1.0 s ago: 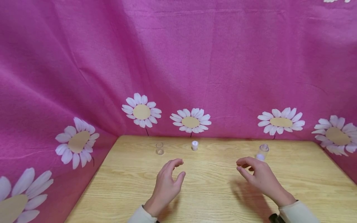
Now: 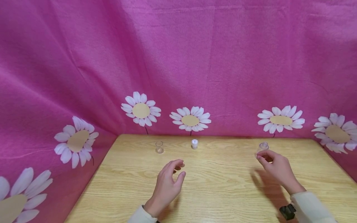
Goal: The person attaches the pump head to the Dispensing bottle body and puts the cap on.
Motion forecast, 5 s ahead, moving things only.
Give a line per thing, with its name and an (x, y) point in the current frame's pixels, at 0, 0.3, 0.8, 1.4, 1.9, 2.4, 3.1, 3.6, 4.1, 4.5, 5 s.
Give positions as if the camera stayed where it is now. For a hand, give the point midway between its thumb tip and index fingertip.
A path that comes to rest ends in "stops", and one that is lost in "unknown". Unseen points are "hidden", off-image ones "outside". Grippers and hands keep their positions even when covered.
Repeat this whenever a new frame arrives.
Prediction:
right hand: (256, 155) (262, 154) (267, 151) (263, 146) (262, 145) (259, 144) (257, 144) (259, 146) (260, 147) (259, 147) (255, 147)

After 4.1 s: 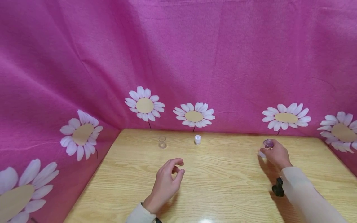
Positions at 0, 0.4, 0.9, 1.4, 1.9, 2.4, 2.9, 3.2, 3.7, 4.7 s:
clear dispensing bottle body: (266, 148) (265, 148) (263, 148) (257, 146) (250, 146) (242, 147) (237, 146) (236, 146) (230, 148) (220, 153)
right hand: (263, 145) (263, 145) (259, 144) (254, 140) (245, 139) (238, 141) (233, 143) (232, 143) (226, 145) (216, 150)

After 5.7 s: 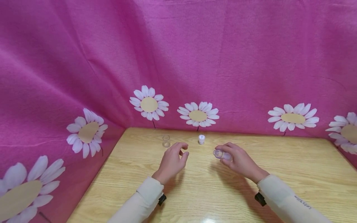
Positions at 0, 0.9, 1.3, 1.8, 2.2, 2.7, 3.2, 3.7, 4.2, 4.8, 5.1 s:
white pump head: (201, 139) (201, 139) (201, 139) (201, 139) (201, 139) (201, 138) (202, 139) (201, 139) (198, 138) (190, 139) (188, 140)
left hand: (190, 148) (192, 140) (192, 139) (201, 137) (201, 136) (204, 137) (204, 136) (203, 137) (200, 137) (194, 138) (192, 139)

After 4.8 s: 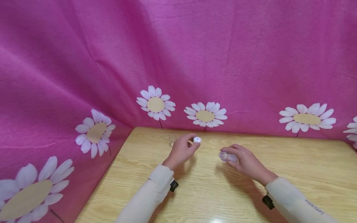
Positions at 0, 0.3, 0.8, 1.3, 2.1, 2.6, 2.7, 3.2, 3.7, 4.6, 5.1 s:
clear dispensing bottle body: (229, 157) (227, 156) (226, 156) (223, 157) (223, 156) (222, 157) (222, 157) (222, 157) stops
white pump head: (197, 141) (194, 142) (189, 153) (189, 158) (194, 159) (196, 158) (196, 158) (197, 157) (201, 156) (202, 155) (205, 154)
left hand: (201, 139) (199, 140) (194, 149) (196, 154) (199, 156) (202, 155) (202, 155) (203, 155) (207, 154) (209, 154) (209, 151)
right hand: (224, 154) (222, 154) (221, 153) (218, 154) (218, 154) (217, 154) (217, 154) (217, 154) (216, 155) stops

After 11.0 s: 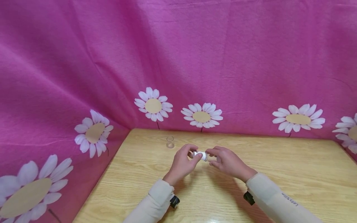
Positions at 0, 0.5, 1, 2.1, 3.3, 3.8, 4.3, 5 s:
clear dispensing bottle body: (213, 159) (212, 159) (211, 159) (213, 159) (211, 159) (213, 157) (214, 156) (213, 147)
white pump head: (200, 156) (201, 157) (200, 157) (201, 156) (198, 155) (202, 152) (204, 148) (210, 135)
left hand: (201, 149) (200, 153) (201, 153) (201, 156) (201, 153) (194, 152) (192, 153) (192, 157)
right hand: (208, 155) (208, 156) (207, 156) (208, 156) (207, 156) (209, 155) (210, 154) (211, 141)

